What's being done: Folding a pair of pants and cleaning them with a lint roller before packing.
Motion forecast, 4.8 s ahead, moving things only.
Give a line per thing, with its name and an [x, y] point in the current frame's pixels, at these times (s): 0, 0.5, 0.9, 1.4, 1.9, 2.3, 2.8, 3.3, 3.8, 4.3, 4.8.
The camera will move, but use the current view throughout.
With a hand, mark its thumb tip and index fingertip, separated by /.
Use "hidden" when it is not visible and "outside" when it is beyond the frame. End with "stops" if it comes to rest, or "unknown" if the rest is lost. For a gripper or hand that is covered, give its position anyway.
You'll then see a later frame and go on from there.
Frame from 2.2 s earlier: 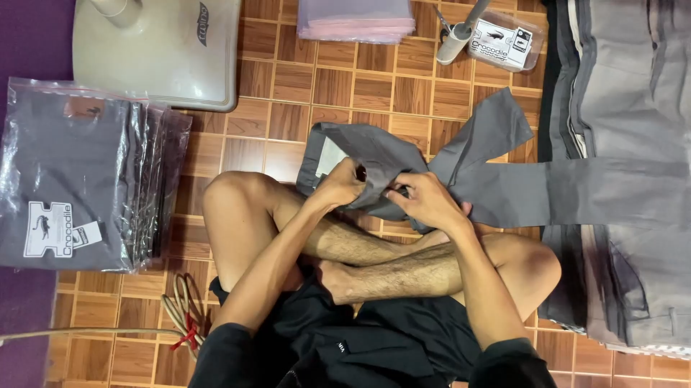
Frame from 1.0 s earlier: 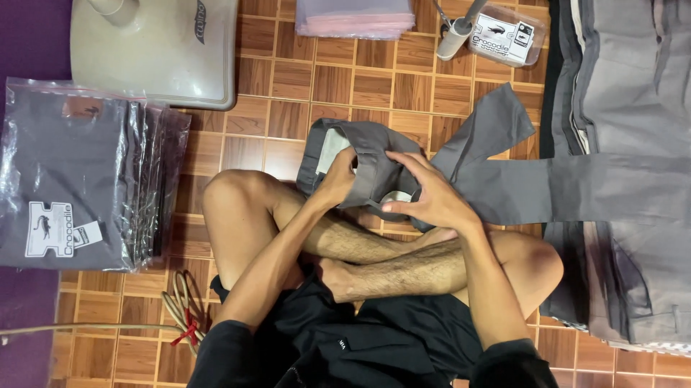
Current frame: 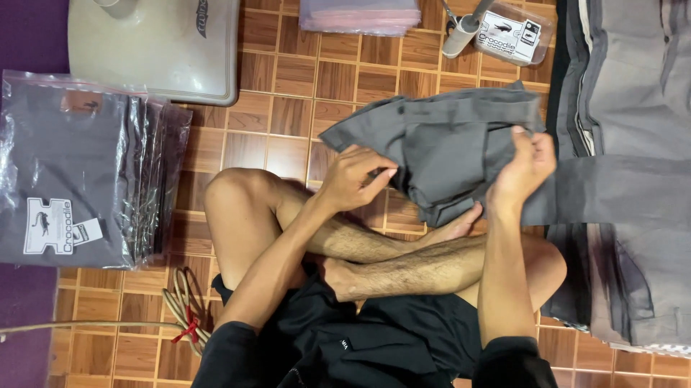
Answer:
gray pants: [448, 156] [454, 136] [423, 141] [406, 155] [405, 156] [401, 149] [391, 149] [394, 139] stops
left hand: [393, 171]/[395, 167] [402, 200]/[411, 155] [373, 153]/[375, 157] [338, 120]/[356, 126] [329, 120]/[345, 120] [332, 120]/[351, 124] [344, 124]/[354, 125] [347, 127]/[355, 133] [351, 126]/[355, 138] [351, 127]/[354, 140] [348, 125]/[355, 120]
right hand: [521, 129]/[524, 144] [422, 165]/[429, 162] [399, 190]/[389, 182] [428, 165]/[431, 151] [412, 219]/[427, 153] [428, 183]/[452, 124] [411, 163]/[409, 127] [387, 178]/[402, 152] [385, 189]/[400, 156] [398, 177]/[393, 159] [409, 165]/[403, 153]

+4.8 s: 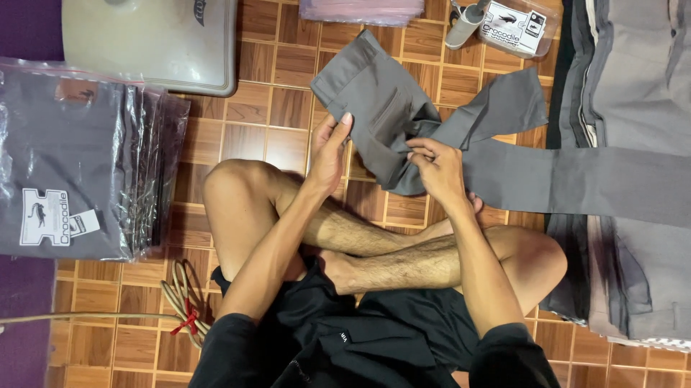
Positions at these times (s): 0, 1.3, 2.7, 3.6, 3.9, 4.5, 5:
gray pants: [402, 129] [404, 126] [403, 134] [402, 139] [406, 140] [398, 143] [392, 136]
left hand: [351, 114]/[358, 110] [357, 120]/[356, 136] [320, 111]/[334, 120] [315, 105]/[316, 112] [348, 114]/[333, 108] [313, 112]/[316, 116] [349, 116]/[347, 125]
right hand: [412, 156]/[406, 143] [399, 171]/[397, 167] [401, 191]/[409, 151] [434, 152]/[440, 167] [410, 181]/[421, 183] [415, 188]/[438, 188] [419, 186]/[431, 185]

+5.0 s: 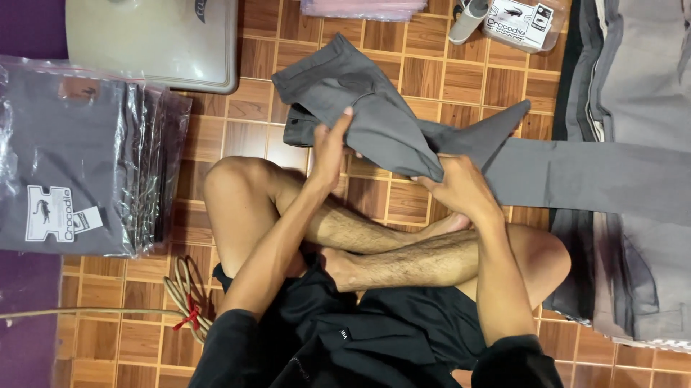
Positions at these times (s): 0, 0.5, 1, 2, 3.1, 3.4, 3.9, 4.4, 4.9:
gray pants: [394, 129] [393, 131] [395, 124] [381, 110] [380, 114] [380, 115] [378, 118] [383, 110] [383, 111]
left hand: [350, 109]/[349, 119] [341, 103]/[352, 124] [384, 134]/[380, 142] [399, 151]/[396, 139] [376, 135]/[384, 149] [356, 123]/[366, 147] [367, 121]/[371, 113] [397, 152]/[395, 147] [407, 177]/[410, 141]
right hand: [421, 181]/[434, 179] [400, 192]/[421, 193] [407, 173]/[419, 177] [407, 166]/[423, 166] [406, 178]/[413, 181] [412, 188]/[414, 189] [406, 178]/[401, 181] [451, 133]/[451, 138] [395, 174]/[403, 151]

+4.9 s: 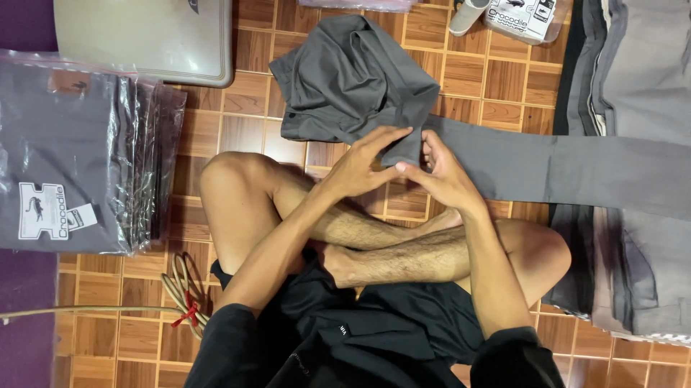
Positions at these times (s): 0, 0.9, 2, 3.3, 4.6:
left hand: [407, 170]/[411, 133] [412, 184]/[416, 137] [386, 161]/[393, 153] [388, 172]/[378, 173] [404, 166]/[391, 152]
right hand: [396, 167]/[403, 143] [399, 192]/[403, 196] [430, 150]/[441, 135] [416, 166]/[397, 134] [422, 147]/[425, 141]

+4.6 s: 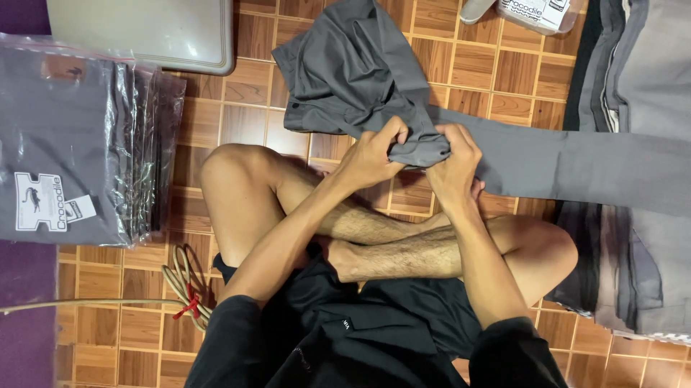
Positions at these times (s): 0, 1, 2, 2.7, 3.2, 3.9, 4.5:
left hand: [410, 158]/[397, 143] [394, 150]/[387, 155] [397, 143]/[392, 138] [385, 141]/[399, 133] [391, 137]/[414, 133] [398, 146]/[404, 105] [325, 77]/[327, 92]
right hand: [429, 138]/[432, 132] [410, 158]/[419, 155] [422, 155]/[417, 127] [443, 159]/[433, 131] [413, 161]/[416, 136] [454, 164]/[431, 151] [614, 113]/[591, 116]

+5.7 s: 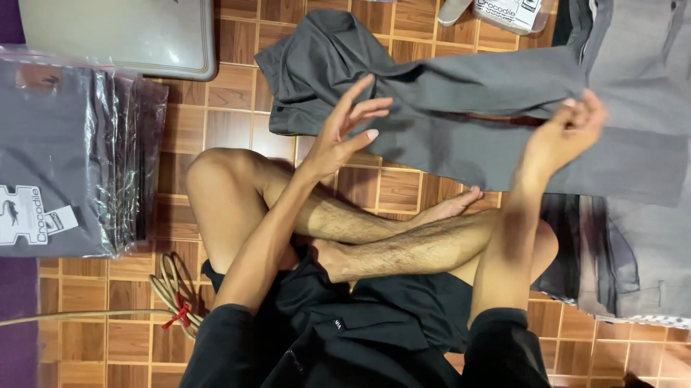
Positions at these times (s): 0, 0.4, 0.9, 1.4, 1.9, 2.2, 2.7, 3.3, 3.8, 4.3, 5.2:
gray pants: [394, 95] [384, 95] [385, 86] [354, 80] [346, 83] [344, 83] [340, 83] stops
left hand: [374, 139]/[372, 82] [359, 154]/[384, 133] [287, 86]/[283, 72] [371, 127]/[386, 134] [384, 142]/[392, 137] [388, 132]/[389, 133] [395, 135]/[386, 152] [396, 144]/[383, 156] [379, 120]/[384, 125] [367, 106]/[367, 108] [382, 142]/[383, 129]
right hand: [571, 104]/[583, 91] [553, 106]/[563, 96] [448, 168]/[470, 112] [451, 143]/[478, 125] [445, 128]/[445, 124] [391, 145]/[392, 141] [393, 164]/[389, 128] [410, 138]/[401, 136] [416, 154]/[418, 167] [426, 127]/[414, 127] [430, 121]/[438, 116]

